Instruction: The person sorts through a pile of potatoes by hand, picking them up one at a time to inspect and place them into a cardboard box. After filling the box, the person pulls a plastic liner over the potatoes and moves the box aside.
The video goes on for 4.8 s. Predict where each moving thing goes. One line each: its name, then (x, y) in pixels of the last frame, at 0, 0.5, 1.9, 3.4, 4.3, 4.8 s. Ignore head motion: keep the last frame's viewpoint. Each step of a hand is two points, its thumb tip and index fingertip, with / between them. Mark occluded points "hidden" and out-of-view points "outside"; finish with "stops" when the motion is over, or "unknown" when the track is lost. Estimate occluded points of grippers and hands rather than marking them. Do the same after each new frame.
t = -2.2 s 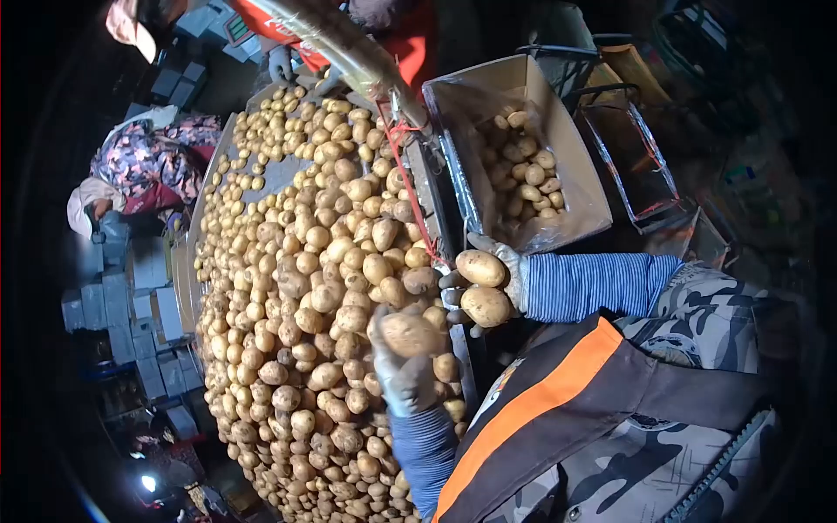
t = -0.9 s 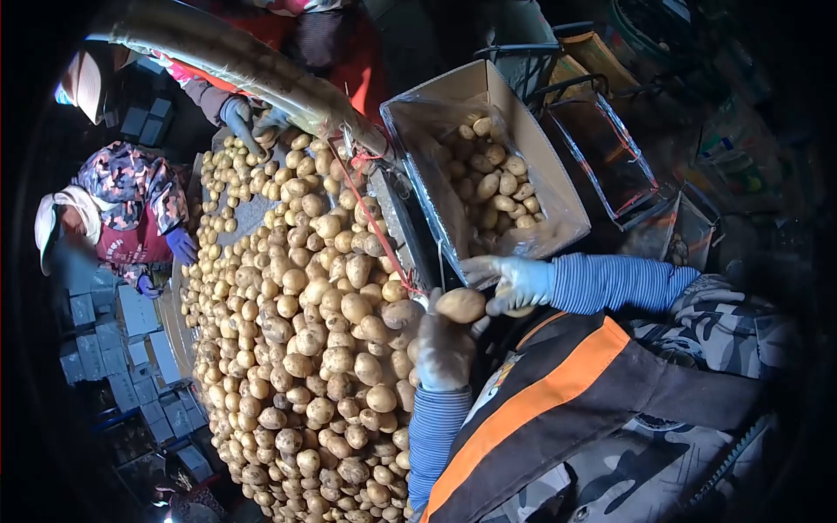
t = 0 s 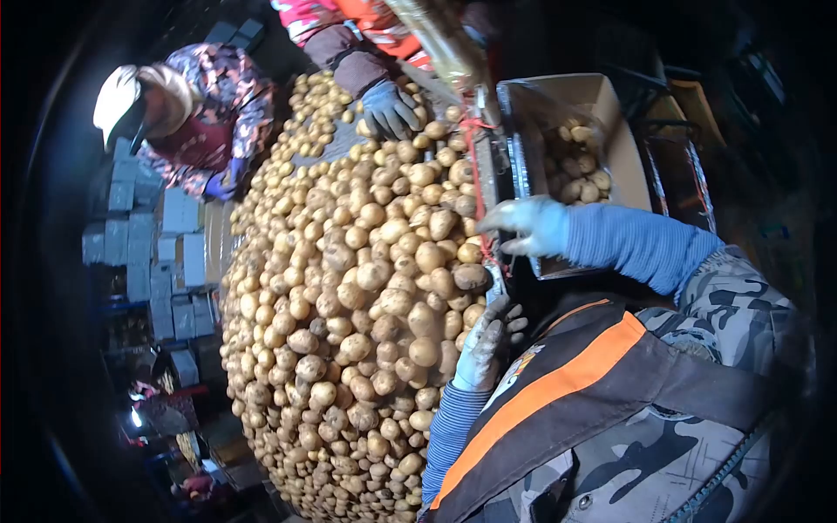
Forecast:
left hand: (496, 322)/(509, 299) (495, 340)/(491, 314) (482, 334)/(460, 316) (459, 366)/(449, 347) (432, 368)/(416, 354) (431, 364)/(416, 353)
right hand: (508, 248)/(479, 228) (458, 291)/(423, 276) (389, 201)/(380, 192) (434, 242)/(414, 232) (377, 192)/(369, 192) (366, 201)/(352, 191)

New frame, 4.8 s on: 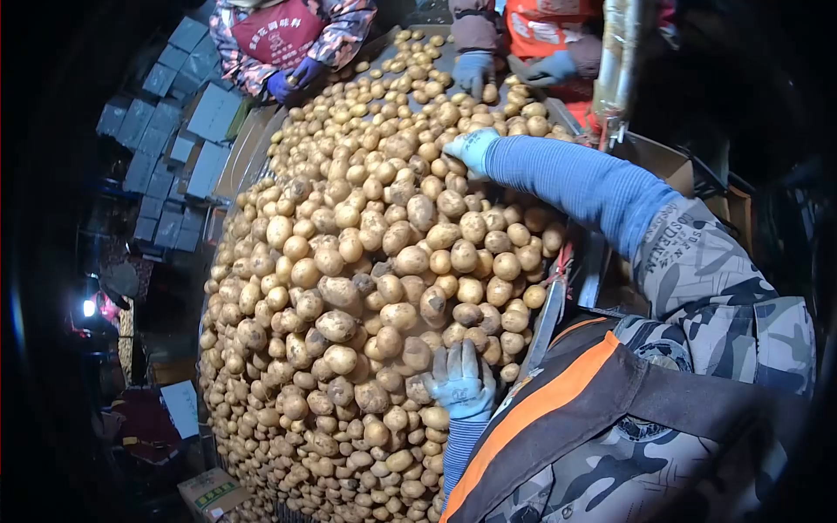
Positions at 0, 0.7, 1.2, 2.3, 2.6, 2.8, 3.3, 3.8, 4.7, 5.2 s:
small brownish potato: hidden (598, 293) (759, 364) hidden hidden hidden hidden hidden hidden hidden
left hand: (480, 359)/(471, 343) (585, 323)/(576, 293) (587, 324)/(589, 305) (487, 379)/(479, 362) (488, 379)/(480, 362) (488, 379)/(480, 361) (478, 366)/(471, 349) (482, 369)/(472, 350) (503, 396)/(489, 375) (497, 406)/(479, 391)
right hand: (467, 173)/(453, 158) (603, 319)/(588, 279) (758, 361)/(766, 361) (475, 263)/(438, 232) (476, 200)/(450, 170) (476, 167)/(460, 150) (429, 234)/(405, 228) (412, 186)/(390, 182) outside outside

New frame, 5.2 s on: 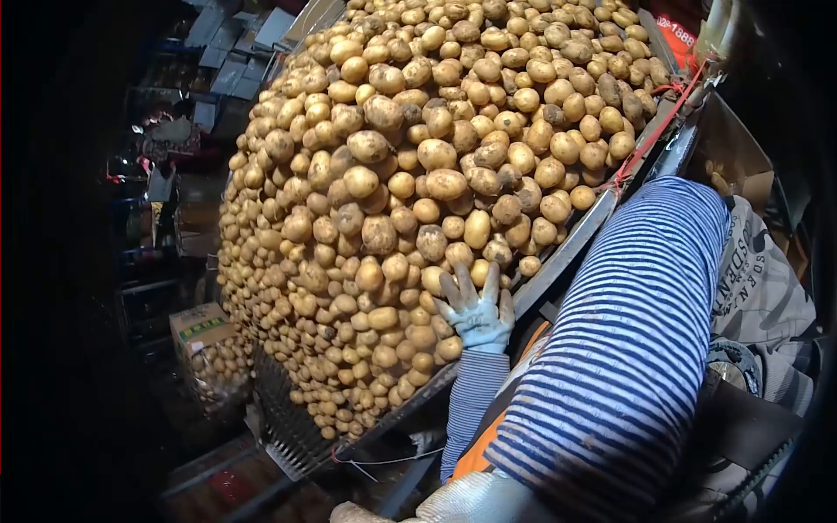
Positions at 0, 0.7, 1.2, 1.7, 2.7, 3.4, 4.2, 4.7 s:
oblong dirt-marked potato: hidden hidden hidden hidden (403, 141) (528, 156) hidden hidden
tan potato: hidden hidden hidden hidden hidden (286, 140) (548, 234) (727, 196)
left hand: (505, 295)/(493, 271) (444, 348)/(438, 338) (344, 363)/(329, 359) (423, 312)/(417, 314) (426, 142)/(389, 123) (306, 136)/(275, 120) (544, 231)/(548, 202) (497, 290)/(496, 261)
right hand: (406, 498)/(385, 503) (481, 339)/(471, 330) (482, 342)/(472, 329) (495, 295)/(508, 296) (533, 192)/(508, 185) (548, 156)/(508, 145) (636, 220)/(634, 184) (722, 203)/(734, 180)

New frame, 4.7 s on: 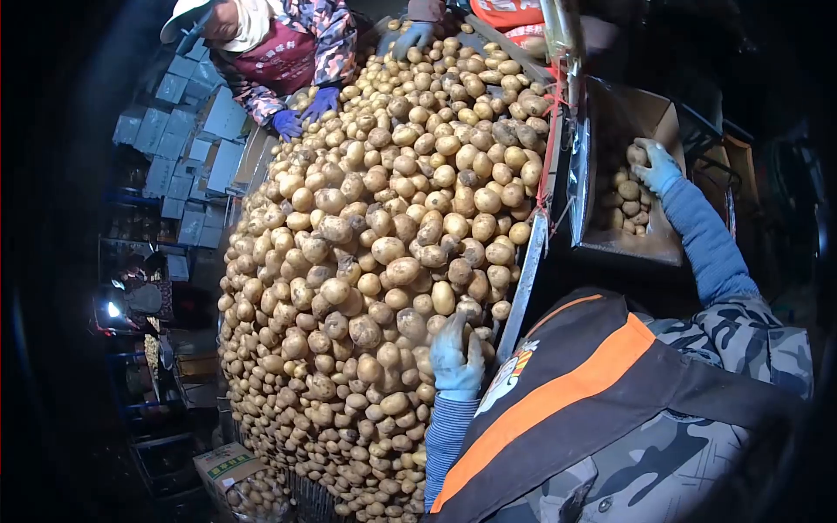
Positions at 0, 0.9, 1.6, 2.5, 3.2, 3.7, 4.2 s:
left hand: (476, 338)/(464, 314) (480, 339)/(464, 314) (538, 458)/(540, 448) (466, 356)/(471, 330) (480, 353)/(478, 329) (473, 350)/(467, 329) (474, 333)/(471, 310)
right hand: (637, 164)/(636, 138) (465, 158)/(462, 136) (466, 145)/(462, 131) (613, 154)/(594, 154) (482, 251)/(431, 238) (473, 167)/(441, 159) (462, 236)/(434, 231)

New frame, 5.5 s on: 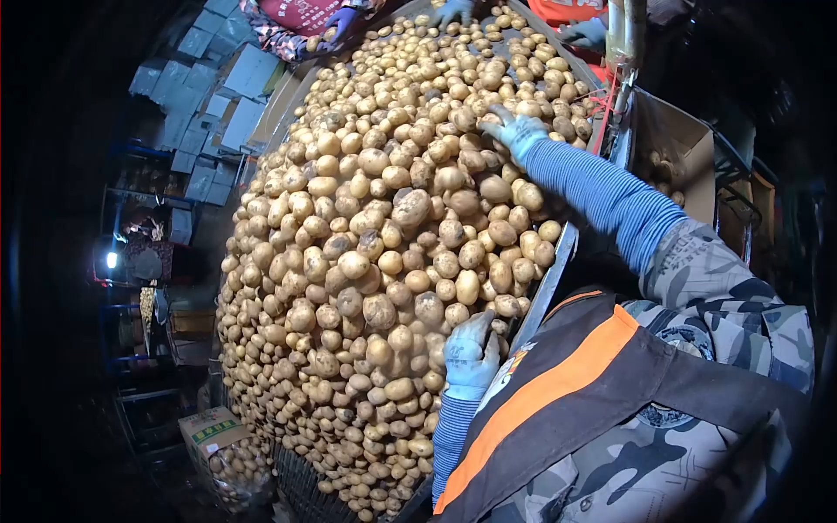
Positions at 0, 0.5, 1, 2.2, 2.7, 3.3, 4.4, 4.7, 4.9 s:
large round speckled potato: hidden hidden hidden (485, 316) (453, 368) (420, 493) (380, 488) (372, 486) (374, 492)
left hand: (492, 335)/(490, 313) (494, 336)/(492, 313) (493, 337)/(489, 315) (483, 323)/(467, 296) (457, 369)/(432, 353) (418, 501)/(405, 487) (366, 502)/(351, 501) (365, 516)/(348, 510) (376, 505)/(360, 495)
right hand: (506, 141)/(488, 126) (473, 203)/(455, 195) (463, 187)/(447, 162) (488, 280)/(489, 324) (452, 375)/(446, 357) (409, 483)/(403, 475) (360, 478)/(367, 493) (356, 472)/(360, 481) (356, 476)/(360, 485)

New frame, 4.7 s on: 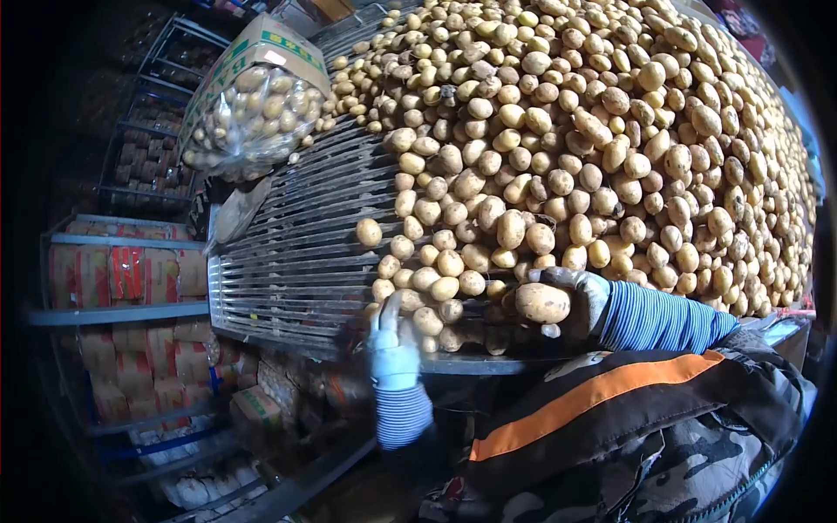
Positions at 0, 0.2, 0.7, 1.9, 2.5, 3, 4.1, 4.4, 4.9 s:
large round speckled potato: (541, 303) (544, 314) (563, 307) (718, 379) (743, 400) (755, 383) hidden hidden hidden
round yellow potato: (369, 233) (369, 233) (380, 223) (729, 357) (755, 387) hidden hidden hidden hidden
oblong speckled potato: hidden hidden hidden (731, 360) (741, 375) (751, 362) (763, 353) (760, 357) (756, 368)
left hand: (411, 322)/(403, 293) (412, 313)/(412, 284) (389, 236)/(368, 217) (735, 361)/(734, 349) (742, 381)/(744, 370) (760, 353)/(755, 359) (779, 313)/(772, 329) (783, 315)/(778, 328) (773, 293)/(770, 308)
right hand: (548, 266)/(525, 280) (547, 271)/(527, 286) (552, 269)/(529, 271) (740, 361)/(727, 347) (752, 398)/(759, 377) (759, 390)/(758, 374) (770, 357)/(766, 340) (767, 360)/(766, 339) (765, 368)/(763, 353)

